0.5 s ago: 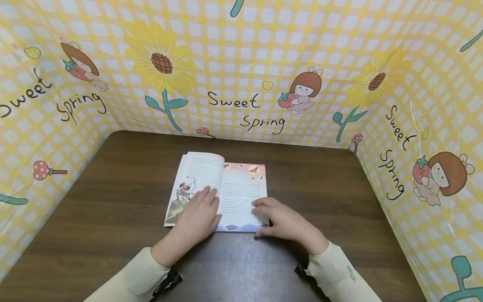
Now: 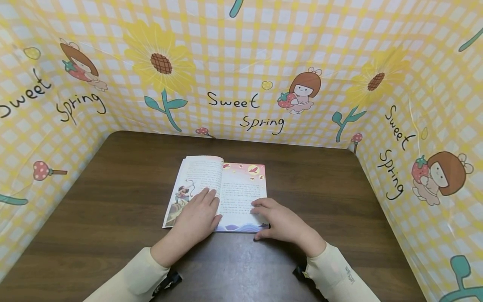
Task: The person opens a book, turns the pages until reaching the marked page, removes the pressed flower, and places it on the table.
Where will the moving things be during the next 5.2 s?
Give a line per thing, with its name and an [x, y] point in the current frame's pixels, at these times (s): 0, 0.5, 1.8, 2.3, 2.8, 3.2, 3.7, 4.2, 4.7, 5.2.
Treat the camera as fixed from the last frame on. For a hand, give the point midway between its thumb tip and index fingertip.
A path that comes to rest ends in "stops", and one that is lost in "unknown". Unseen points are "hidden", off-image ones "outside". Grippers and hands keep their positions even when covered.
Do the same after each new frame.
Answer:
right hand: [244, 223] [246, 222] [253, 215] [256, 206] [260, 201] [260, 201] [259, 203] [258, 204] [257, 207] [252, 213]

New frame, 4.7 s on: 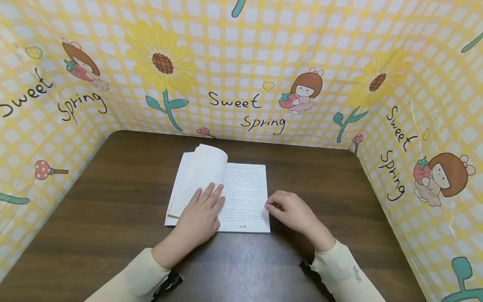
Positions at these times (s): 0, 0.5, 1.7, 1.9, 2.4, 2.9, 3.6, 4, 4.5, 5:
right hand: [257, 207] [253, 214] [247, 223] [247, 223] [252, 222] [256, 220] [254, 211] [257, 204] stops

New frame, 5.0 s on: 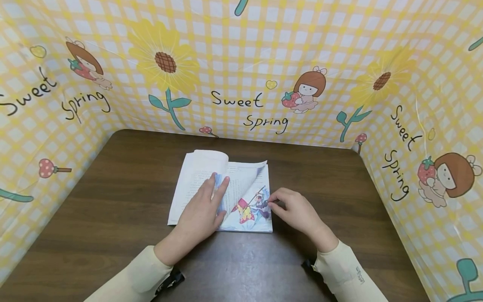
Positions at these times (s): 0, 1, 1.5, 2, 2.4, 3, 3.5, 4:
left hand: [219, 195] [220, 205] [221, 205] [215, 205] [217, 205] [216, 208] unknown
right hand: [260, 203] [260, 205] [259, 206] [257, 208] [254, 215] [252, 224] stops

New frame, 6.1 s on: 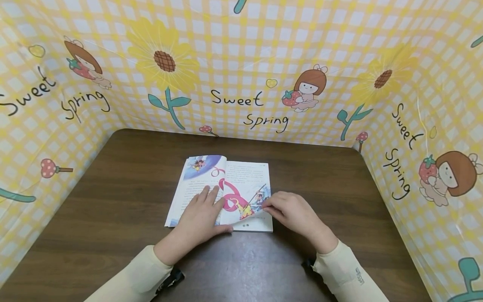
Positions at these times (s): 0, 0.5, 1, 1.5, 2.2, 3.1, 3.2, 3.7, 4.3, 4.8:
left hand: [221, 213] [219, 210] [219, 200] [218, 200] [219, 207] [216, 205] stops
right hand: [255, 209] [259, 202] [260, 201] [260, 201] [260, 204] [253, 217] [253, 218] [252, 223] stops

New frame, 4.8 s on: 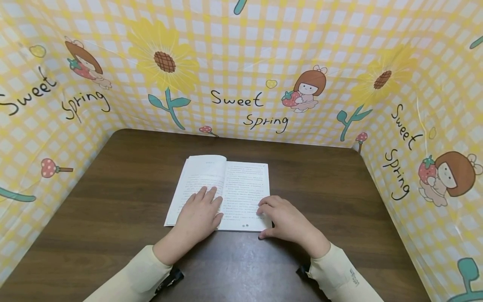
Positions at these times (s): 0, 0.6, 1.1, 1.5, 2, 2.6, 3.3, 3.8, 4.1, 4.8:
right hand: [251, 224] [252, 222] [258, 220] [260, 219] [258, 212] [259, 205] stops

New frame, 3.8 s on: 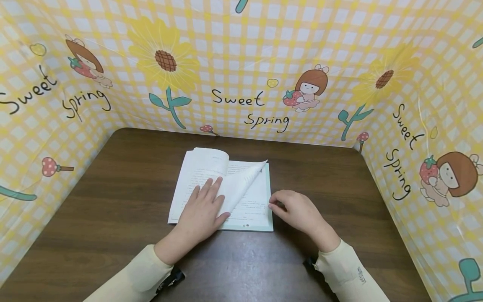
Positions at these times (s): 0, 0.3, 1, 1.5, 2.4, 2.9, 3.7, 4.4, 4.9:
right hand: [262, 204] [261, 205] [261, 206] [260, 209] [255, 215] [252, 221] [252, 222] [258, 219] [260, 218]

